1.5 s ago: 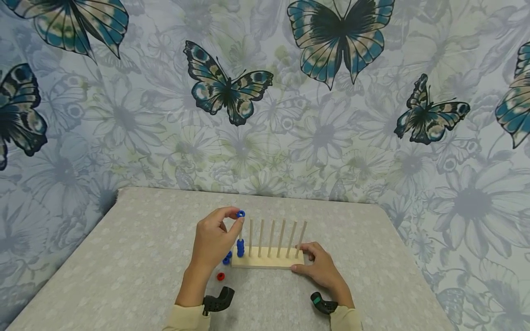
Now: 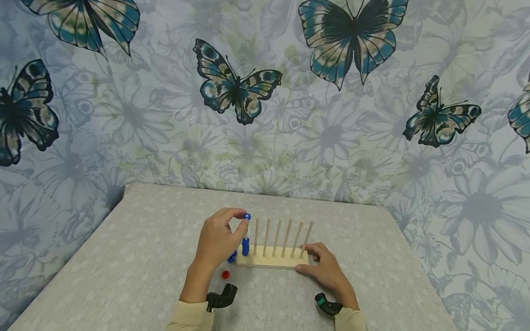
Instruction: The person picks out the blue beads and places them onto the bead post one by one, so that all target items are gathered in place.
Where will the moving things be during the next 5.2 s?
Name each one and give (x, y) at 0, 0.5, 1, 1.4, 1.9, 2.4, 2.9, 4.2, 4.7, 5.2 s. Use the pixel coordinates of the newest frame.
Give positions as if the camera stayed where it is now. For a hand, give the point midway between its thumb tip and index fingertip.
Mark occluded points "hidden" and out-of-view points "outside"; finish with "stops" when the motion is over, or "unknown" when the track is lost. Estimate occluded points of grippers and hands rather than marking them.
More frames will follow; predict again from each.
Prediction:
blue bead: (248, 217) (247, 237) stops
left hand: (240, 217) (234, 214) (228, 214) (226, 228) (225, 246) (223, 256) stops

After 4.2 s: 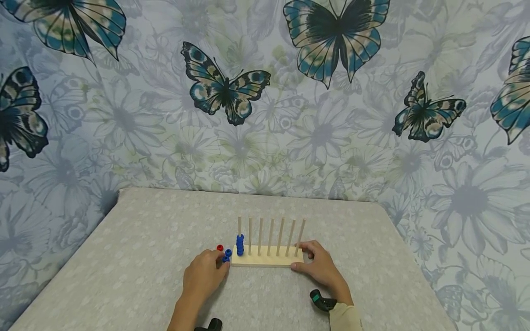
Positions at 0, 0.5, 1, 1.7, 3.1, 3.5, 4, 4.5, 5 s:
blue bead: (225, 258) (226, 259) (226, 259) (226, 256) (226, 246) (223, 243) (227, 237) (230, 226) (234, 220)
left hand: (220, 260) (220, 260) (220, 259) (221, 256) (220, 247) (218, 245) (221, 237) (225, 227) (228, 221)

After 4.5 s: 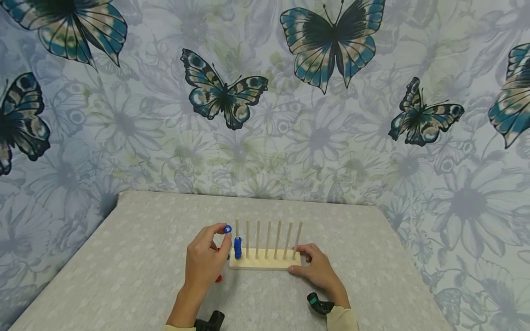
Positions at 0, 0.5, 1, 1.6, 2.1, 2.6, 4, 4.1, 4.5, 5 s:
blue bead: (227, 229) (231, 222) (232, 219) (235, 218) (236, 218) (236, 219) (237, 237) stops
left hand: (222, 230) (225, 223) (228, 219) (230, 218) (230, 219) (231, 219) (219, 219) (219, 221) (221, 231) (221, 236)

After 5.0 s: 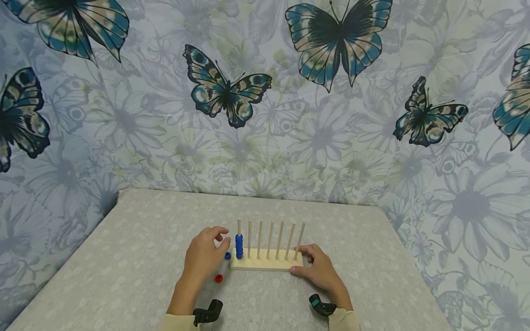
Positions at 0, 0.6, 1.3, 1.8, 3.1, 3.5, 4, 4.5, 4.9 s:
blue bead: (228, 256) (228, 256) (229, 254) (228, 255) (222, 234) (221, 223) (228, 213) (239, 215) (239, 216)
left hand: (223, 235) (223, 244) (225, 255) (223, 256) (216, 234) (217, 223) (224, 212) (233, 215) (234, 216)

